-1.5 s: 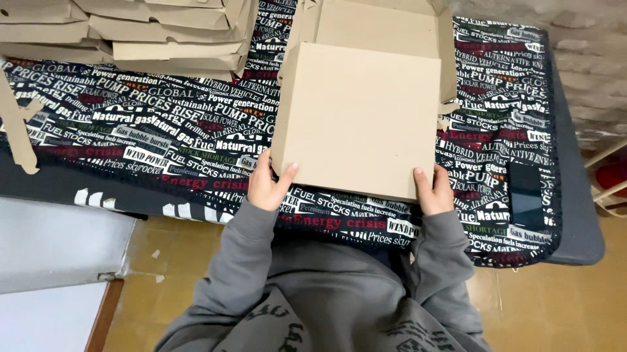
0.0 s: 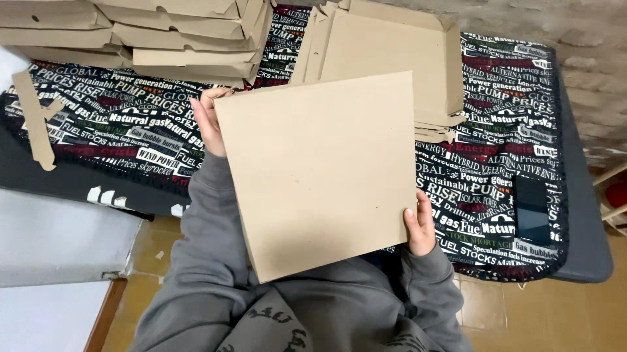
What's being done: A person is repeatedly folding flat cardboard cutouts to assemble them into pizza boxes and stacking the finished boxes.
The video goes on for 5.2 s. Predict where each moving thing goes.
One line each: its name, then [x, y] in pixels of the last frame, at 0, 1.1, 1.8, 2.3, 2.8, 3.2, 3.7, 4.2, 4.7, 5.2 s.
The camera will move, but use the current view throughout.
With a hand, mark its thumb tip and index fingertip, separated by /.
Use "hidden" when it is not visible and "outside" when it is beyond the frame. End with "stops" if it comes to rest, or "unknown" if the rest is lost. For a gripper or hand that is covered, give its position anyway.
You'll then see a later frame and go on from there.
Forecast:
brown cardboard pizza box: [319, 174] [303, 182] [304, 193] [327, 218] [336, 223] [338, 226] [335, 224] [331, 224] [333, 227] [337, 204]
left hand: [191, 103]/[227, 95] [184, 107]/[205, 98] [188, 115]/[208, 87] [241, 133]/[250, 108] [251, 133]/[269, 125] [251, 134]/[266, 147] [253, 140]/[257, 142] [250, 135]/[253, 139] [250, 143]/[264, 140] [267, 185]/[259, 152]
right hand: [411, 210]/[413, 189] [406, 208]/[404, 188] [392, 228]/[391, 196] [407, 201]/[413, 161] [416, 178]/[428, 134] [415, 168]/[418, 125] [416, 157]/[413, 135] [412, 159]/[407, 138] [408, 158]/[401, 136] [437, 144]/[429, 130]

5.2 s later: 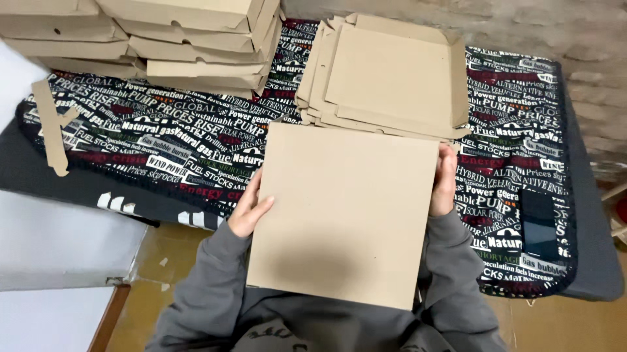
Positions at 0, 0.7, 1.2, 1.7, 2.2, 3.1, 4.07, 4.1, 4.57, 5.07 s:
brown cardboard pizza box: [343, 215] [331, 212] [331, 217] [326, 188] [355, 140] [205, 18] [192, 9] [191, 8] [184, 3] [184, 3]
cardboard pizza box lid cutout: [396, 72] [396, 72] [396, 72] [396, 72] [396, 72] [396, 72] [396, 72] [396, 72] [405, 78] [401, 89]
left hand: [273, 195]/[266, 162] [260, 187]/[259, 163] [258, 188]/[260, 165] [248, 174]/[250, 155] [257, 199]/[252, 159] outside unknown
right hand: [444, 157]/[435, 143] [425, 164]/[428, 141] [420, 151]/[431, 141] [428, 181]/[415, 155] [408, 186]/[421, 159] [398, 207]/[386, 184] [394, 219]/[386, 202] [394, 219]/[386, 202] [393, 221]/[386, 204] [398, 191]/[421, 157]

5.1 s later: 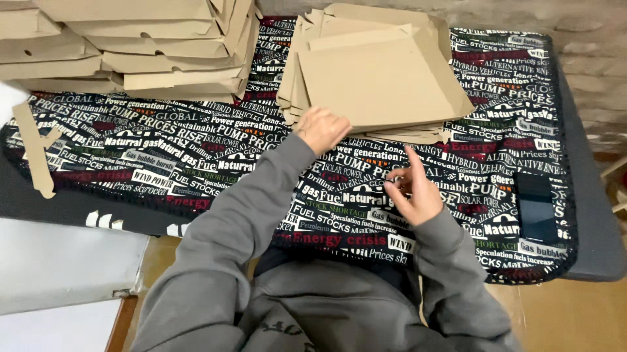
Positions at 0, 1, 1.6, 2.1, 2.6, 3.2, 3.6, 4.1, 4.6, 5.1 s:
cardboard pizza box lid cutout: [380, 78] [335, 90] [338, 91] [394, 89] [395, 92] [391, 93] [376, 77] [367, 60] [268, 20] [174, 16]
left hand: [350, 128]/[344, 127] [288, 140]/[274, 125] [291, 121]/[289, 105] [356, 148]/[350, 146] [353, 147]/[351, 136] [351, 153]/[348, 142] [326, 125]/[321, 120] [313, 111]/[308, 110] [281, 75]/[268, 72] [242, 35]/[223, 11]
right hand: [388, 183]/[408, 147] [405, 142]/[398, 125] [378, 157]/[381, 139] [376, 150]/[381, 135] [377, 149]/[382, 143] [377, 152]/[377, 142] [404, 134]/[413, 118] [408, 130]/[414, 128] [393, 144]/[393, 140] [393, 144]/[392, 140]

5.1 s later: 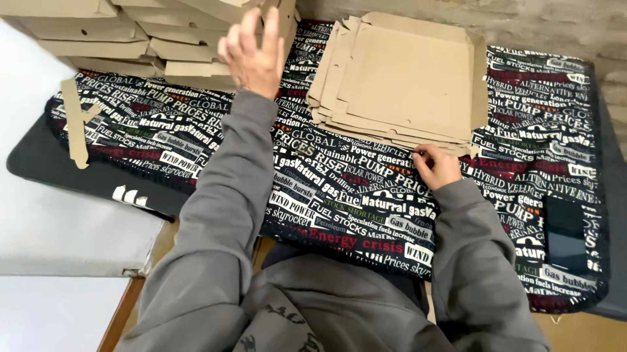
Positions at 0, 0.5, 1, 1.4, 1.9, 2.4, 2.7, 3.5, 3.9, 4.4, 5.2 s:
cardboard pizza box base cutout: [411, 76] [417, 77] [399, 79] [376, 109] [387, 108] [389, 104] [389, 104] [394, 102] [393, 103] [393, 102] [397, 100]
left hand: [280, 34]/[267, 10] [371, 107]/[366, 108] [337, 94]/[338, 92] [296, 115]/[298, 117] [334, 135]/[325, 132] [341, 139]/[321, 114] [336, 142]/[325, 118] [326, 139]/[329, 127] [326, 141]/[330, 133] [326, 148]/[321, 144] [316, 96]/[302, 77]
right hand: [415, 155]/[414, 150] [415, 157]/[415, 150] [472, 138]/[490, 128] [454, 136]/[454, 134] [442, 151]/[450, 134] [416, 163]/[438, 137] [417, 161]/[436, 140] [417, 162]/[438, 133] [415, 166]/[425, 145] [416, 166]/[430, 141] [437, 147]/[469, 125]

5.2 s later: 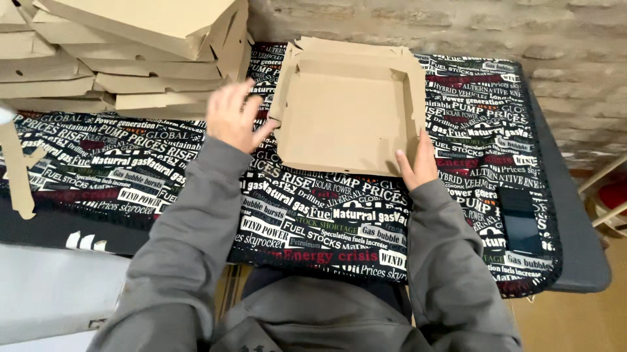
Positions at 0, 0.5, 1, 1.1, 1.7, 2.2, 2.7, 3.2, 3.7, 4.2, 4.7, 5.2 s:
cardboard pizza box lid cutout: [157, 18] [166, 33] [282, 56] [350, 73] [362, 104] [360, 115] [352, 123] [354, 130] [354, 119] [350, 124] [346, 111] [349, 110]
cardboard pizza box base cutout: [347, 115] [347, 118] [345, 129] [345, 129] [345, 129] [345, 129] [345, 181] [349, 185] [348, 182] [342, 182] [344, 182] hidden
left hand: [274, 116]/[256, 99] [189, 44]/[207, 6] [243, 49]/outside [259, 74]/[221, 32] [282, 127]/[274, 119] [303, 148]/[282, 136] [297, 172]/[277, 129] [296, 190]/[285, 140] [295, 147]/[282, 130] [298, 145]/[286, 133] [293, 152]/[282, 131] [273, 133]/[270, 119]
right hand: [397, 152]/[423, 128] [404, 149]/[423, 131] [443, 141]/[453, 121] [459, 145]/[463, 119] [432, 138]/[430, 131] [420, 144]/[427, 133] [418, 150]/[421, 131] [422, 150]/[423, 135] [424, 143]/[423, 129] [416, 148]/[418, 130] [418, 140]/[420, 125] [429, 136]/[423, 130]

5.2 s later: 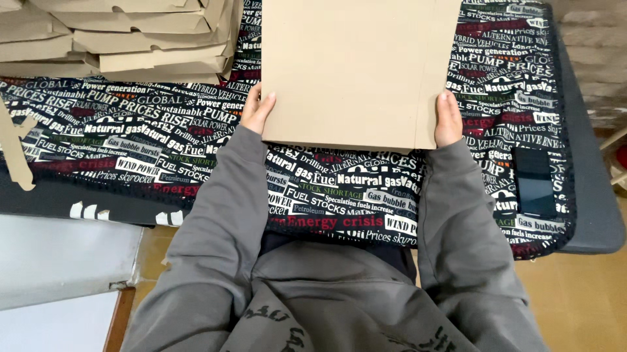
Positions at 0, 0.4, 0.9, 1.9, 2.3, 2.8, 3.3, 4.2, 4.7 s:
cardboard pizza box lid cutout: [356, 64] [352, 61] [356, 69] [324, 132] [333, 132] [324, 121] [334, 108] [356, 112] [364, 113]
left hand: [273, 95]/[268, 80] [267, 91]/[265, 75] [251, 88]/[263, 78] [225, 79]/[225, 65] [243, 86]/[244, 78] [232, 87]/[238, 80] [238, 84]/[234, 72] [244, 82]/[258, 81] [256, 95]/[269, 75]
right hand: [443, 95]/[436, 88] [445, 96]/[428, 85] [430, 107]/[429, 99] [408, 119]/[412, 89] [413, 112]/[400, 96] [426, 106]/[405, 94] [439, 99]/[437, 95] [470, 94]/[463, 96] [457, 97]/[465, 94]

